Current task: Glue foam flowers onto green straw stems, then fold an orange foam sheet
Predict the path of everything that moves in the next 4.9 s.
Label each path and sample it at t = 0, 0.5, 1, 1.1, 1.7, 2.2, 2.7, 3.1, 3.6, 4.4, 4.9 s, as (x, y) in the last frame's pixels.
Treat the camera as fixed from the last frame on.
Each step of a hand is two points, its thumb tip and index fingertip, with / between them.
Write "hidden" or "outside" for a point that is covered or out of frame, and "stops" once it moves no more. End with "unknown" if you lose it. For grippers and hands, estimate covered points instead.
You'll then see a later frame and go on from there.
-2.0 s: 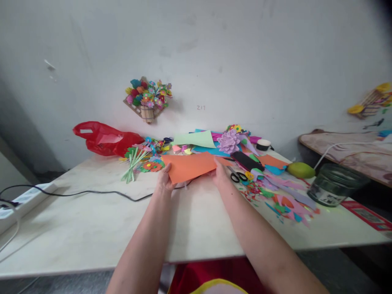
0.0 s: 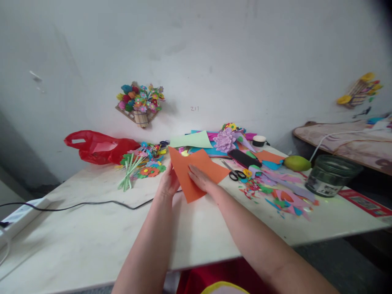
large orange foam sheet: (195, 172) (194, 173) (197, 166) (196, 165) (178, 165) (174, 165) (184, 166) (184, 166) (193, 167) (195, 173) (195, 172)
left hand: (173, 162)/(180, 158) (181, 167)/(186, 163) (176, 162)/(184, 162) (177, 162)/(183, 162) (166, 163)/(167, 161) (165, 162)/(166, 159) (162, 160)/(174, 156) (172, 161)/(173, 160) (175, 162)/(177, 163) (179, 168)/(173, 167) (174, 166)/(170, 163)
right hand: (187, 172)/(187, 165) (184, 172)/(183, 162) (180, 177)/(178, 163) (181, 176)/(179, 162) (199, 162)/(201, 157) (195, 161)/(187, 165) (198, 163)/(192, 161) (201, 159)/(193, 158) (232, 151)/(213, 155) (209, 162)/(206, 162) (210, 162)/(205, 162)

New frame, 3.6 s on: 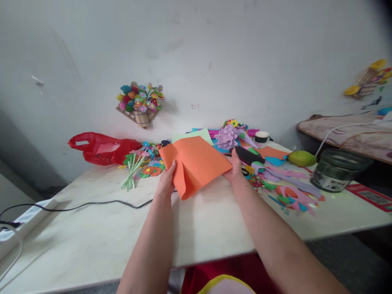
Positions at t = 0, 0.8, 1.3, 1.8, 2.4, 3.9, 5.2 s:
large orange foam sheet: (194, 165) (197, 171) (196, 170) (186, 158) (183, 156) (190, 156) (194, 156)
left hand: (176, 161)/(178, 162) (180, 166)/(175, 166) (175, 165)/(172, 162) (162, 163)/(161, 167) (168, 165)/(163, 167) (163, 166)/(162, 165) (176, 170)/(176, 165)
right hand: (234, 148)/(214, 153) (211, 160)/(207, 159) (211, 160)/(206, 160) (225, 147)/(204, 150) (195, 160)/(190, 158) (201, 167)/(200, 162) (210, 165)/(208, 159)

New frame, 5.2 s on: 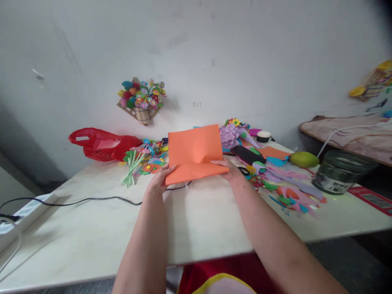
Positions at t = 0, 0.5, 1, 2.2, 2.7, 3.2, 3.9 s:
large orange foam sheet: (195, 154) (192, 156) (191, 154) (196, 179) (196, 179) (194, 178) (190, 146)
left hand: (176, 167)/(177, 162) (180, 170)/(182, 167) (178, 170)/(179, 169) (173, 176)/(171, 175) (172, 176)/(171, 175) (174, 174)/(175, 170) (182, 156)/(186, 158)

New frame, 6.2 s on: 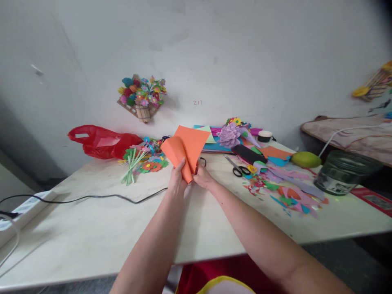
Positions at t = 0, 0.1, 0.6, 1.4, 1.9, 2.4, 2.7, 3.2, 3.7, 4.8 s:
large orange foam sheet: (186, 149) (185, 150) (177, 147) (168, 147) (171, 145) (174, 144) (173, 143) (171, 146) (177, 143) (175, 143)
left hand: (185, 159)/(184, 157) (184, 159)/(184, 158) (178, 156)/(178, 156) (172, 155)/(168, 154) (174, 156)/(173, 155) (173, 156)/(175, 154) (175, 156)/(175, 153) (172, 158)/(174, 155) (178, 156)/(178, 155) (179, 155)/(179, 154)

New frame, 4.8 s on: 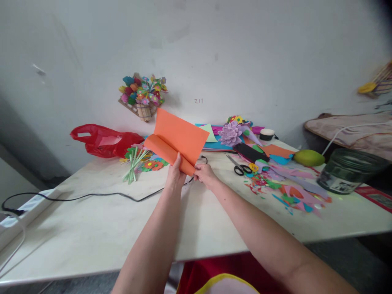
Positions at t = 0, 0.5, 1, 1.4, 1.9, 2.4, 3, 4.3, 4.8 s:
large orange foam sheet: (176, 141) (181, 142) (183, 143) (184, 143) (184, 141) (184, 142) (182, 141) (175, 144) (180, 143)
left hand: (180, 153)/(180, 153) (181, 155)/(179, 154) (179, 153)/(181, 152) (177, 153)/(182, 154) (180, 153)/(183, 153) (183, 155)/(181, 154) (184, 155)/(182, 154) (172, 153)/(180, 152) (178, 153)/(180, 152)

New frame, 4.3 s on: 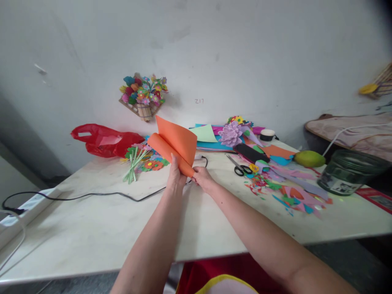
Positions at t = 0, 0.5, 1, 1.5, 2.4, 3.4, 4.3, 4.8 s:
large orange foam sheet: (175, 145) (180, 144) (177, 142) (179, 142) (183, 146) (177, 144) (192, 144) (199, 147)
left hand: (172, 153)/(180, 152) (179, 153)/(180, 152) (177, 153)/(180, 152) (180, 153)/(180, 152) (180, 155)/(179, 153) unknown
right hand: (189, 173)/(192, 176) (189, 174)/(191, 175) (189, 175)/(191, 175) (191, 178)/(190, 175) (195, 160)/(198, 160) (186, 174)/(188, 173) (211, 152)/(202, 153) (206, 168)/(198, 158)

